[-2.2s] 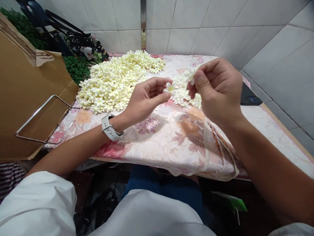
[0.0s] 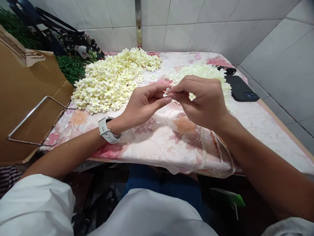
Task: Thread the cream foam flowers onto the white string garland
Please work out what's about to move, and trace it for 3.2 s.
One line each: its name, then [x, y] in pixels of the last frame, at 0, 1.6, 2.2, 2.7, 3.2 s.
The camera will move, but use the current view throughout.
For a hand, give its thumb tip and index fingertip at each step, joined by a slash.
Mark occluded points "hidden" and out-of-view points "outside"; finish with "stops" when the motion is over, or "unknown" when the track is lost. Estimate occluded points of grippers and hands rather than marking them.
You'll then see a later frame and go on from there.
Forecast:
black smartphone: [241, 88] [196, 107] [168, 92] [165, 96] [162, 99]
cream foam flower: [167, 92] hidden [148, 101] [148, 101] hidden
left hand: [176, 101]/[175, 90] [176, 95]/[186, 119] [161, 98]/[187, 101] [158, 96]/[185, 99] [150, 97]/[188, 102]
right hand: [171, 92]/[169, 101] [209, 59]/[214, 86] [164, 115]/[176, 80] [162, 120]/[170, 84] [171, 123]/[166, 86]

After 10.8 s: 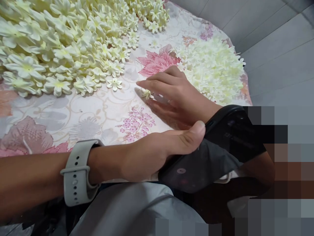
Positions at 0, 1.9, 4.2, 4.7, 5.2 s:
black smartphone: [213, 151] [221, 152] stops
cream foam flower: [146, 94] [161, 101] stops
cream foam flower: hidden [177, 107] [199, 99] [192, 95] [195, 99]
left hand: [203, 122]/[252, 176] [229, 126]/[191, 168] [191, 131]/[195, 158] unknown
right hand: [150, 99]/[138, 90] [180, 105]/[183, 107] [190, 104]/[193, 96] [182, 106]/[187, 92] [188, 99]/[185, 93]

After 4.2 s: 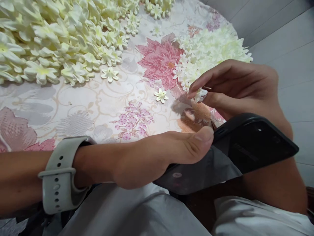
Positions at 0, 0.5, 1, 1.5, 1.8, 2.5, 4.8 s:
black smartphone: [227, 155] [228, 154] [230, 154] [231, 154] [231, 156] [231, 157] [220, 157]
cream foam flower: [199, 96] [194, 92] [200, 93] [197, 93] [202, 96] [196, 93] [208, 79]
right hand: [193, 100]/[198, 89] [184, 101]/[191, 85] [191, 94]/[188, 87] [193, 94]/[191, 84] [197, 98]/[196, 91] [190, 99]/[193, 85] [207, 80]/[215, 79]

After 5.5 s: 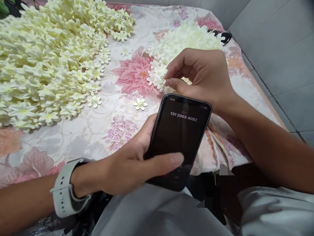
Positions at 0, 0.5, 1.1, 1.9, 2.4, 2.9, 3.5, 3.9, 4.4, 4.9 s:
black smartphone: [178, 141] [171, 134] [171, 129] [157, 112] [154, 106] [157, 109] [153, 110] [155, 108] [155, 109] [160, 117]
left hand: [183, 173]/[180, 124] [184, 197]/[168, 102] [180, 187]/[160, 95] [164, 177]/[152, 72] [146, 146]/[155, 79] [149, 148]/[162, 86] [153, 133]/[157, 92] [150, 134]/[160, 87] [149, 134]/[162, 80] [156, 143]/[169, 95]
right hand: [157, 87]/[170, 83] [164, 92]/[170, 95] [160, 86]/[174, 84] [173, 178]/[149, 94] [161, 131]/[149, 93] [154, 121]/[151, 94] [157, 160]/[151, 89] [157, 167]/[156, 87] [159, 158]/[155, 95] [159, 122]/[153, 102]

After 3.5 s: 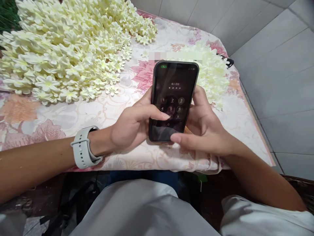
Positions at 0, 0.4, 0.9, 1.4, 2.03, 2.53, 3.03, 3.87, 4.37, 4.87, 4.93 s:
black smartphone: [173, 102] [173, 102] [174, 102] [177, 109] [179, 112] [177, 113] [177, 113] [173, 103] [175, 105] [174, 107] [174, 108]
left hand: [174, 118]/[177, 90] [170, 119]/[178, 87] [168, 120]/[182, 81] [175, 126]/[185, 94] [178, 132]/[188, 99] [175, 132]/[186, 100] [174, 131]/[188, 102] [165, 109]/[191, 91] [166, 120]/[189, 80] [169, 120]/[189, 82] [170, 121]/[190, 84]
right hand: [170, 143]/[172, 86] [163, 153]/[176, 85] [170, 142]/[174, 91] [176, 112]/[172, 97] [195, 93]/[176, 107] [202, 83]/[182, 106] [204, 85]/[179, 101] [176, 134]/[168, 93] [184, 137]/[170, 96] [183, 139]/[173, 95] [183, 140]/[173, 93]

